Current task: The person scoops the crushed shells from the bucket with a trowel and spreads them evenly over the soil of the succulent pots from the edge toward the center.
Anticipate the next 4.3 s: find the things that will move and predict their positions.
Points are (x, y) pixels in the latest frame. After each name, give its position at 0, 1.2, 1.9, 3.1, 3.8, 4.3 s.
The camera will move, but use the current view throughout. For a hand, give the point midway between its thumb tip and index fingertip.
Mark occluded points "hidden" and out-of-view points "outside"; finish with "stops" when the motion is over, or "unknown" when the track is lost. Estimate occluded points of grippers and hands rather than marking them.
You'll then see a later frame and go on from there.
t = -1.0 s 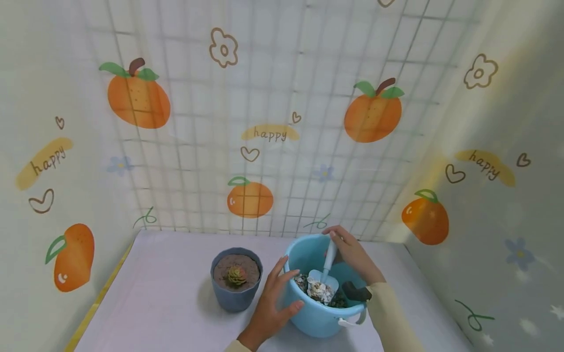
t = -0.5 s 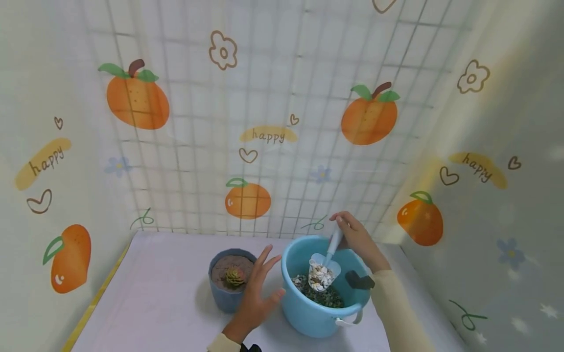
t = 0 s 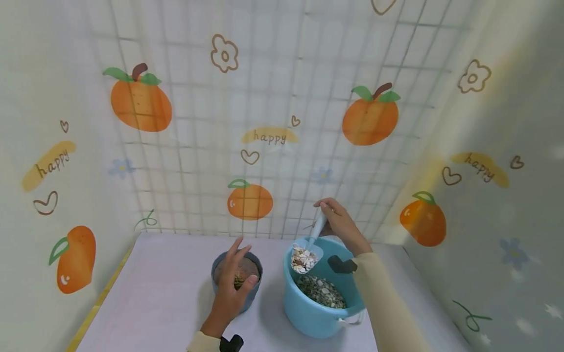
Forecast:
light blue plastic trowel: (310, 243) (264, 247) stops
left hand: (272, 257) (246, 270) (244, 275) stops
right hand: (334, 204) (295, 214) stops

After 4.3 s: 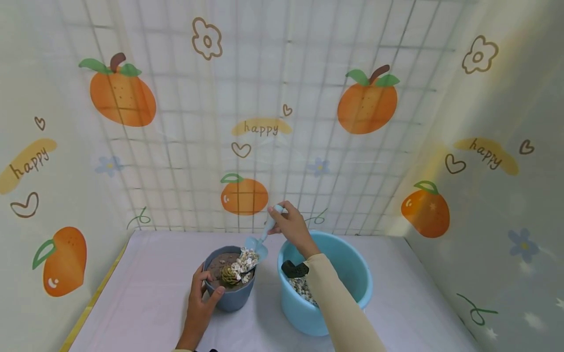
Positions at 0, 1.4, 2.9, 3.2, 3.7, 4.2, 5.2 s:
light blue plastic trowel: (260, 242) (259, 238) (258, 235) (257, 234) (257, 234) (256, 233) (322, 220)
left hand: (238, 275) (239, 276) (241, 280) (241, 279) (241, 280) (242, 273) (311, 268)
right hand: (289, 209) (288, 208) (288, 206) (288, 206) (286, 205) (287, 203) (356, 189)

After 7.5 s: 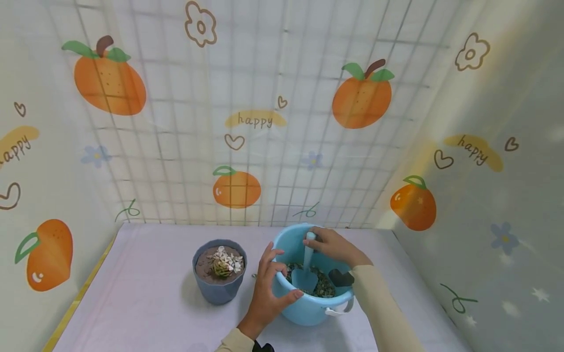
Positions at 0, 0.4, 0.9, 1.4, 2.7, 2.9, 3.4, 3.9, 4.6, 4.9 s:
light blue plastic trowel: (306, 268) (305, 270) (306, 273) (306, 274) (309, 269) (309, 268) (311, 263) (312, 259) (314, 251) (314, 244)
right hand: (323, 240) (321, 242) (319, 243) (319, 244) (322, 229) (322, 227) (326, 219) (329, 216) (337, 209) (339, 204)

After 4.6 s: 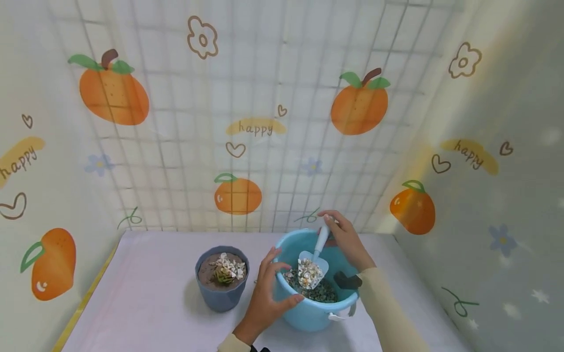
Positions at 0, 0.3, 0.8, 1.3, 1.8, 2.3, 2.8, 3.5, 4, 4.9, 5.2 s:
light blue plastic trowel: (316, 255) (315, 249) (304, 233) (271, 229) (252, 236) (245, 243) (244, 243) (238, 244) stops
left hand: (313, 273) (305, 266) (273, 247) (231, 243) (220, 259) (226, 268) (228, 270) stops
right hand: (337, 213) (339, 209) (328, 195) (298, 190) (279, 197) (272, 205) (271, 206) (266, 208) stops

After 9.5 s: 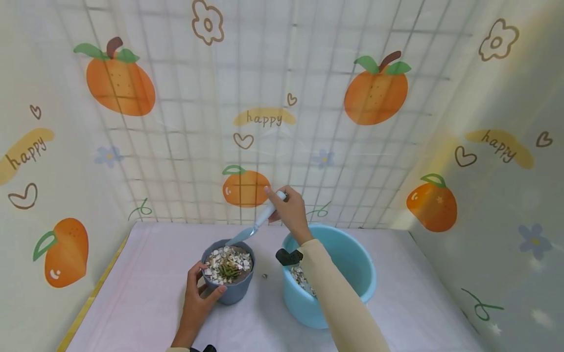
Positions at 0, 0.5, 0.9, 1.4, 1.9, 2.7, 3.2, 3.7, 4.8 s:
light blue plastic trowel: (254, 228) (271, 215) (321, 213) (329, 243) (324, 251) (319, 258) (320, 268) (323, 277) (322, 274)
left hand: (236, 269) (236, 260) (265, 249) (312, 268) (314, 275) stops
right hand: (288, 194) (308, 185) (352, 180) (343, 211) (339, 226) (330, 232) (331, 240) (333, 243) (334, 231)

